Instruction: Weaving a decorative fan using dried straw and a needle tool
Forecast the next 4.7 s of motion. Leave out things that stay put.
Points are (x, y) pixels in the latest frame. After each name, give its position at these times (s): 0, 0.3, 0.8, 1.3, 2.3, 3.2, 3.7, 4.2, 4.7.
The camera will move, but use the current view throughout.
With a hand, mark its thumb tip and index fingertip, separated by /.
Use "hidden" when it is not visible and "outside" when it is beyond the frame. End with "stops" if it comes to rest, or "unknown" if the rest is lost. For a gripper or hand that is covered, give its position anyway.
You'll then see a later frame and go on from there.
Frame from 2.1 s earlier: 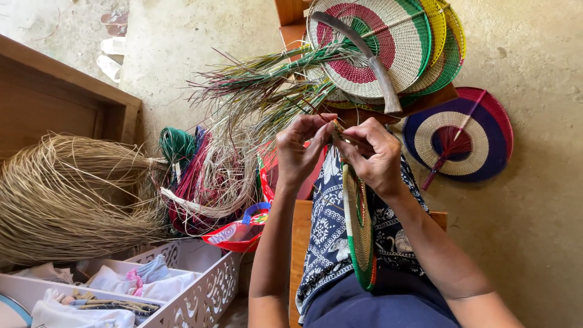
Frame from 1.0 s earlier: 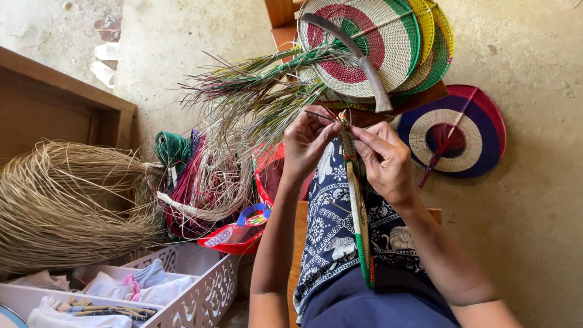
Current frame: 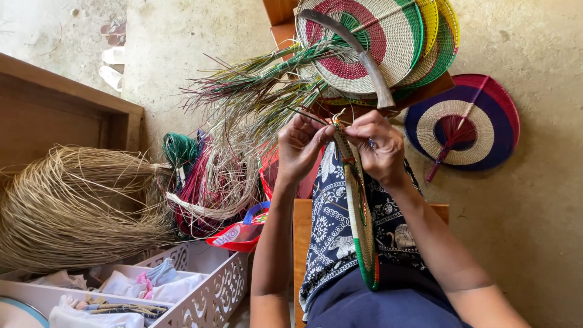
thin dark needle tool: (308, 116) (307, 116) (306, 123) (297, 113) (309, 117) hidden hidden (321, 122) (310, 123)
left hand: (331, 128)/(326, 127) (325, 127)/(321, 127) (341, 154)/(336, 150) (318, 128)/(315, 130) (333, 130)/(327, 129) (348, 128)/(343, 124) (347, 128)/(341, 127) (342, 131)/(337, 129) (343, 146)/(341, 149)
right hand: (345, 133)/(343, 133) (341, 131)/(340, 133) (337, 132)/(336, 132) (335, 133)/(333, 135) (335, 135)/(340, 134) (374, 137)/(359, 125) (363, 139)/(355, 132) (354, 136)/(353, 137) (345, 137)/(346, 138)

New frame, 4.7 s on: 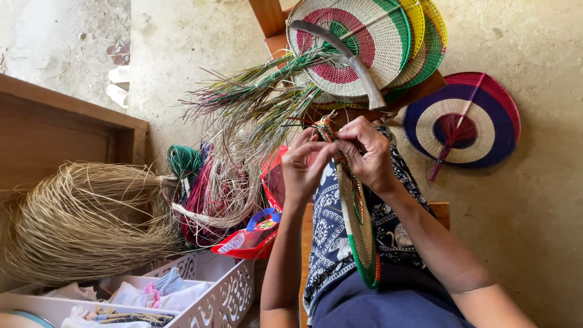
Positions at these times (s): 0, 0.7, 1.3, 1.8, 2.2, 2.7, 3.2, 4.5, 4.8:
round woven fan with green and orange trim: (358, 217) (357, 217) (356, 215) (363, 215) (367, 208) (377, 206) (386, 204) (377, 206) (378, 208)
thin dark needle tool: (301, 126) (294, 119) (297, 119) (313, 118) (330, 107) (343, 102) (355, 96) (344, 100) hidden
left hand: (334, 147)/(333, 149) (316, 132)/(314, 134) (319, 131)/(316, 131) (334, 128)/(329, 127) (353, 125)/(336, 110) (357, 113)/(361, 107) (373, 111)/(378, 106) (362, 117)/(361, 110) (358, 118)/(360, 114)
right hand: (335, 138)/(336, 138) (333, 138)/(333, 140) (329, 147)/(331, 137) (338, 134)/(343, 134) (360, 147)/(359, 149) (389, 128)/(379, 113) (395, 126)/(388, 114) (377, 123)/(373, 120) (371, 127)/(371, 126)

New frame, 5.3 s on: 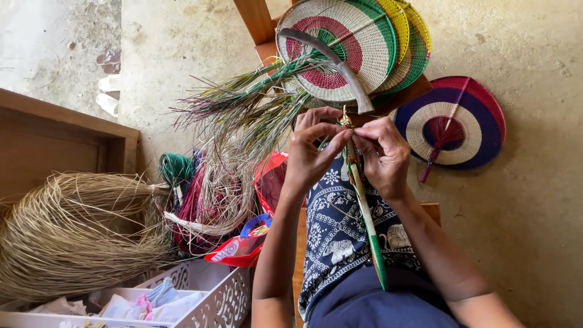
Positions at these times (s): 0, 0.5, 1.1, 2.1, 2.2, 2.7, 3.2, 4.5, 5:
round woven fan with green and orange trim: (365, 213) (367, 217) (366, 220) (366, 219) (367, 219) (369, 223) (372, 222) (379, 220) (378, 221)
thin dark needle tool: hidden hidden (319, 110) hidden hidden hidden (337, 121) (350, 117) (343, 117)
left hand: (350, 130)/(346, 136) (352, 143)/(349, 147) (344, 129)/(337, 127) (342, 129)/(338, 132) (342, 129)/(339, 132) (347, 130)/(342, 131) (353, 133)/(348, 134) (366, 131)/(359, 128) (362, 133)/(354, 130)
right hand: (353, 134)/(353, 133) (351, 134)/(352, 133) (351, 137)/(350, 136) (350, 146)/(351, 147) (351, 145)/(352, 147) (346, 150)/(358, 139) (350, 142)/(360, 140) (382, 147)/(374, 137) (374, 144)/(368, 140)

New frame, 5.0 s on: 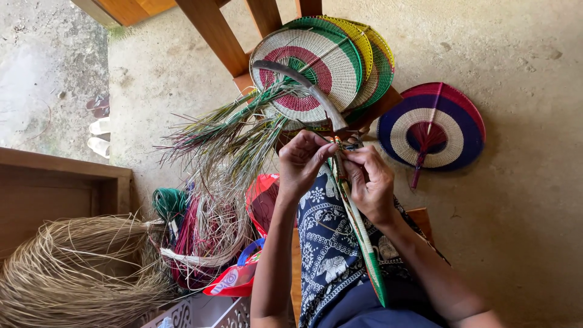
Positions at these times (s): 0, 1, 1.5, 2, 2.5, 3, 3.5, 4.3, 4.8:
thin dark needle tool: (315, 135) (299, 137) (307, 140) (317, 141) hidden hidden hidden hidden (326, 135)
left hand: (335, 149)/(327, 147) (334, 162)/(327, 162) (317, 148)/(311, 149) (332, 152)/(324, 151) (345, 150)/(340, 148) (345, 156)/(340, 148) (343, 149)/(337, 147) (341, 146)/(336, 146) (359, 164)/(355, 165)
right hand: (347, 158)/(341, 154) (331, 156)/(334, 154) (332, 154)/(333, 156) (332, 169)/(340, 165) (349, 155)/(353, 161) (359, 180)/(360, 186) (361, 161)/(353, 153) (352, 154)/(348, 154) (348, 155)/(348, 153)

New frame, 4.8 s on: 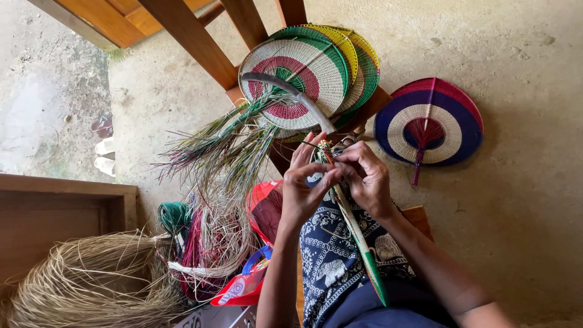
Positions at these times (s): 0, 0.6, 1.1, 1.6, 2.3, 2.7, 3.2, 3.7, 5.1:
left hand: (342, 172)/(339, 173) (324, 157)/(317, 159) (324, 154)/(318, 156) (328, 153)/(322, 152) (337, 156)/(331, 150) (349, 152)/(346, 131) (356, 151)/(351, 129) (355, 152)/(351, 132) (340, 177)/(343, 178)
right hand: (334, 163)/(335, 161) (333, 160)/(331, 160) (330, 166)/(330, 165) (327, 166)/(338, 157) (346, 163)/(347, 168) (368, 156)/(358, 141) (361, 152)/(353, 140) (359, 149)/(356, 142) (340, 157)/(340, 157)

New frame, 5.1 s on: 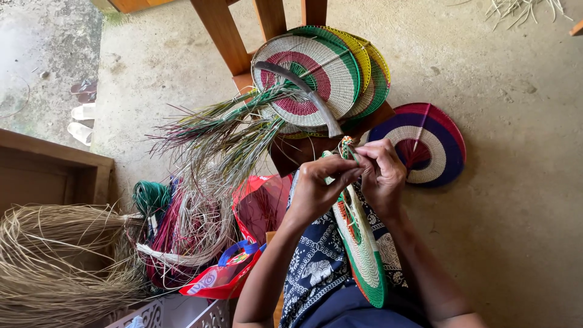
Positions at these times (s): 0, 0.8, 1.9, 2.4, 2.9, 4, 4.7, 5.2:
left hand: (355, 169)/(358, 170) (339, 141)/(335, 141) (352, 149)/(346, 142) (351, 146)/(349, 143) (354, 148)/(351, 145) (369, 150)/(368, 141) (369, 145)/(370, 139) (361, 145)/(362, 139)
right hand: (355, 151)/(355, 151) (350, 153)/(349, 152) (344, 155)/(355, 151) (345, 153)/(357, 150) (354, 148)/(361, 151) (387, 178)/(381, 179) (382, 160)/(376, 149) (370, 154)/(368, 153)

